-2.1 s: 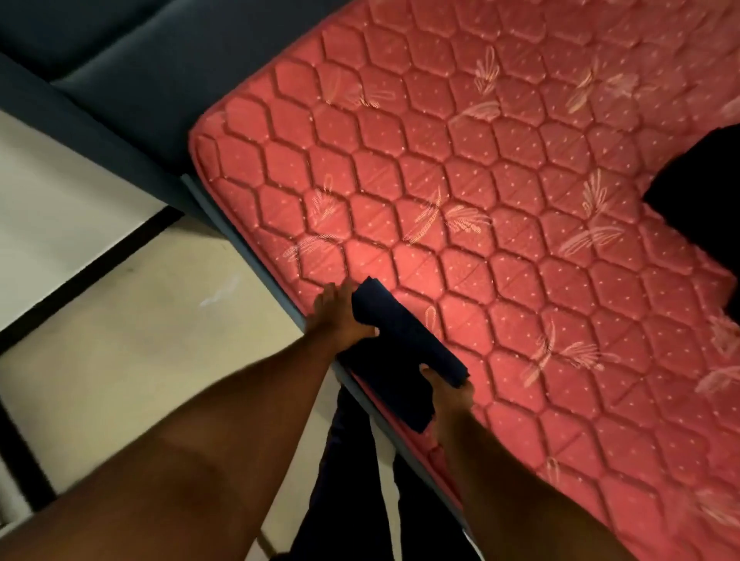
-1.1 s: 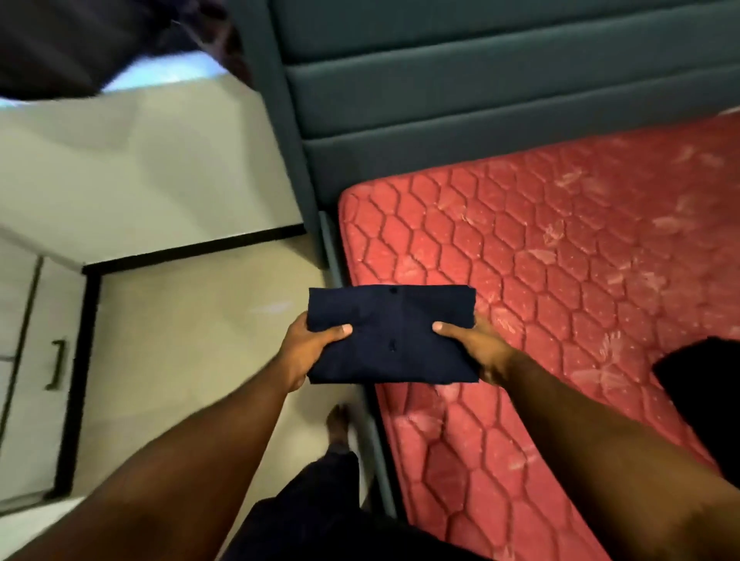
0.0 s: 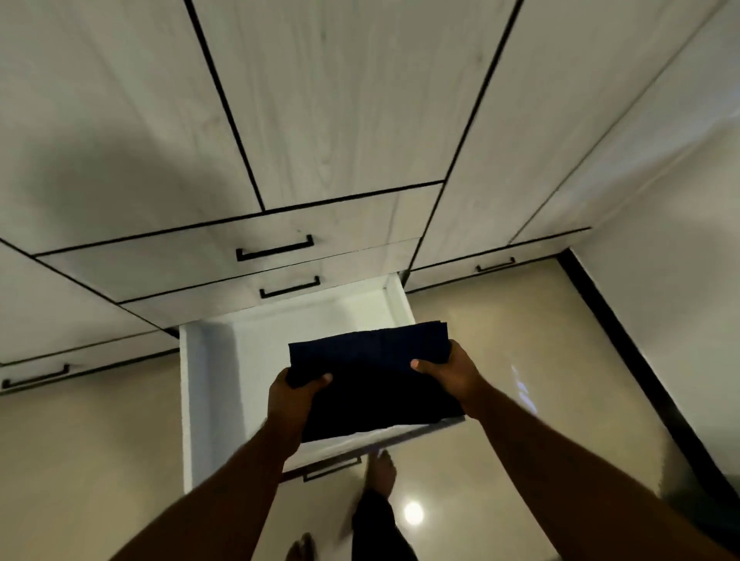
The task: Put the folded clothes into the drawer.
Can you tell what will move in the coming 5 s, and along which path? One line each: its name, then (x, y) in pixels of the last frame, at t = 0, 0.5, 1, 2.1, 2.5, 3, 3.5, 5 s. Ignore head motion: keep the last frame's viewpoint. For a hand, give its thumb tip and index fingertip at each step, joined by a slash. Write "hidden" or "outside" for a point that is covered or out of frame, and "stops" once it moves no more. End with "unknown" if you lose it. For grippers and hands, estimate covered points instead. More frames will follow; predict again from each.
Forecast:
folded navy blue garment: (372, 379) (366, 351) (365, 348) (370, 344) stops
left hand: (332, 377)/(319, 368) (344, 351)/(336, 349) (361, 358)/(356, 341) outside outside unknown
right hand: (409, 363)/(421, 347) (384, 349)/(389, 337) (362, 353)/(364, 337) outside outside unknown

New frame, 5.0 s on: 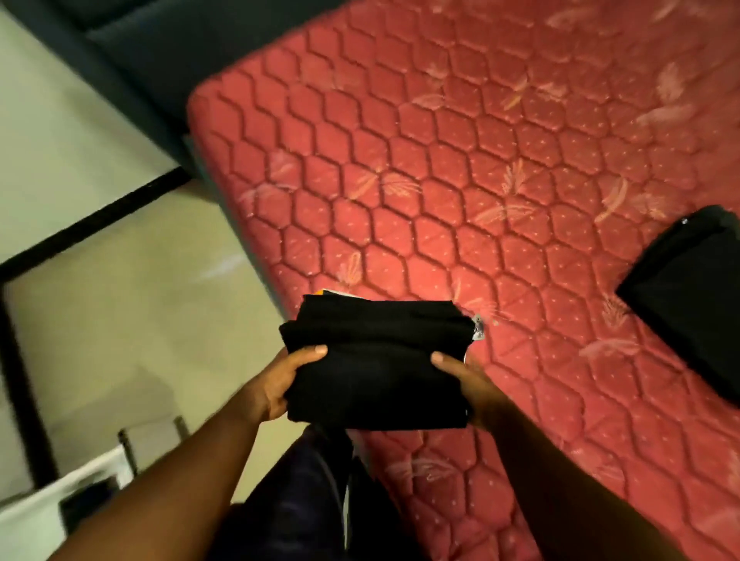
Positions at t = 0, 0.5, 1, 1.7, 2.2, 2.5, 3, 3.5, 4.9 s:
folded black garment with tag: (378, 362) outside outside outside outside outside outside outside hidden
white drawer with black handle: (64, 515) (64, 515) (64, 515) (64, 515) (64, 515) (141, 554) outside outside outside
left hand: (334, 350)/(331, 342) outside outside outside outside outside outside outside outside
right hand: (424, 355)/(425, 342) (79, 538)/(122, 482) outside outside outside outside outside outside outside

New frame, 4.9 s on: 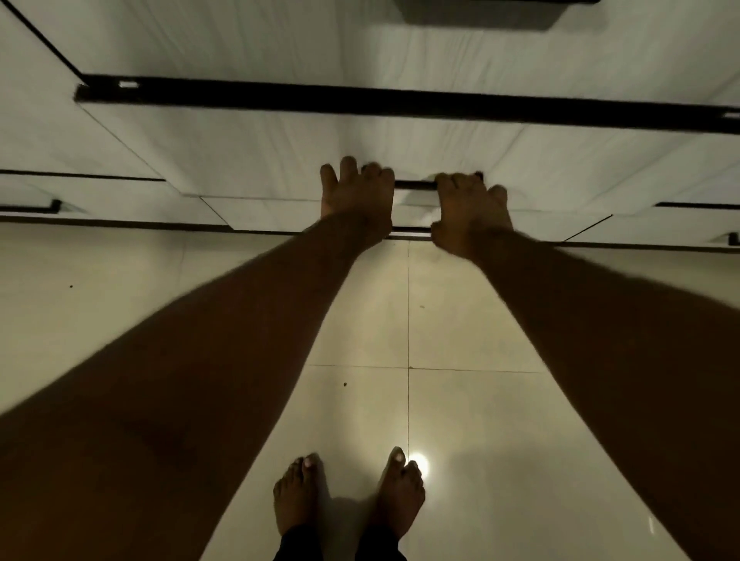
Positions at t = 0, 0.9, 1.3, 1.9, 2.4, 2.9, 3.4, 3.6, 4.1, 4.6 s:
white drawer with black handle: (413, 156) (419, 280) (424, 332) (376, 290) stops
left hand: (373, 214)/(382, 177) (378, 459)/(331, 454) outside/(338, 523) outside unknown
right hand: (439, 226)/(444, 172) (419, 471)/(442, 449) outside unknown

